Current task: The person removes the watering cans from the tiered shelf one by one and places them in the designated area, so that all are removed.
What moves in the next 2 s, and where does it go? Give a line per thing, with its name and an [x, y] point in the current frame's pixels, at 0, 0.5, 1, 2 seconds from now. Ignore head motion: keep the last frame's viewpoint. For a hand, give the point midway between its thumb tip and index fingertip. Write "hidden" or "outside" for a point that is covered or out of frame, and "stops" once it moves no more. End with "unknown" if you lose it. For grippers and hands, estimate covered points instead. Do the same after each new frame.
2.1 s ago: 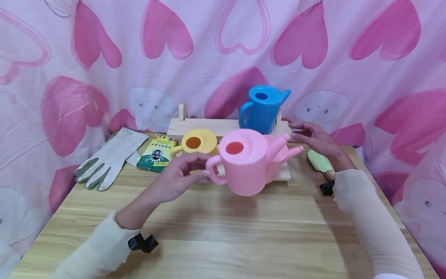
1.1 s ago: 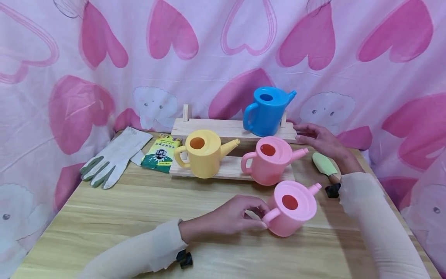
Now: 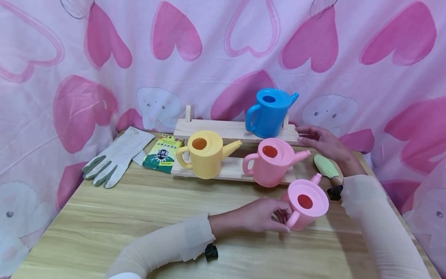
left hand: [293, 229] [292, 226] [275, 179] [255, 106]

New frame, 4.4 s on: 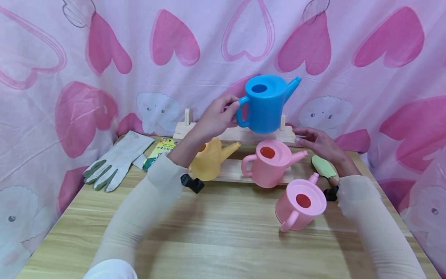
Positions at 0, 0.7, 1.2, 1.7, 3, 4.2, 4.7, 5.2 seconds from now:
blue watering can: [266, 104] [252, 121] [239, 150] [236, 182] [245, 206] [252, 204] stops
left hand: [242, 105] [223, 124] [209, 153] [206, 183] [221, 211] [230, 210] [221, 195] [189, 161]

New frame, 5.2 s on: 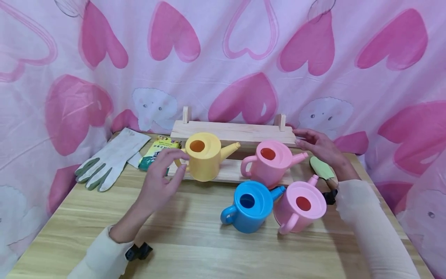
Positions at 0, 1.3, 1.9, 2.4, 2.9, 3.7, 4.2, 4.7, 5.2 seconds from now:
yellow watering can: [204, 157] [204, 157] [204, 156] [202, 160] [198, 175] [202, 192] stops
left hand: [188, 162] [178, 154] [178, 157] [174, 162] [169, 177] [174, 195] [177, 199] [176, 198] [175, 189]

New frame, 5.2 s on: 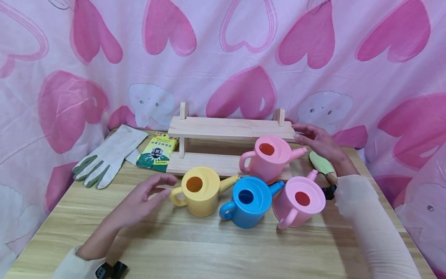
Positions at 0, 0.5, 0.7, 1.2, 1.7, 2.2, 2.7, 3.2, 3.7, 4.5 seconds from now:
coral pink watering can: [270, 159] [270, 159] [270, 159] [270, 159] [270, 159] [270, 159] [269, 156] [266, 149] [252, 139] [227, 130]
left hand: [173, 186] [196, 160] [212, 155] [242, 152] [251, 158] [250, 161] [252, 152] [249, 143] [236, 127] [204, 123]

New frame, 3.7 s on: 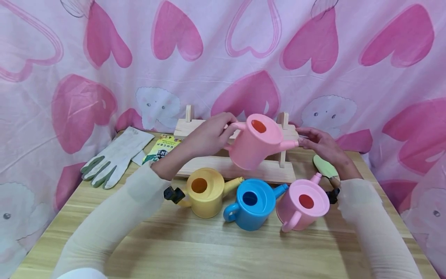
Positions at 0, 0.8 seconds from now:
coral pink watering can: [256, 142] [231, 132]
left hand: [241, 129] [209, 125]

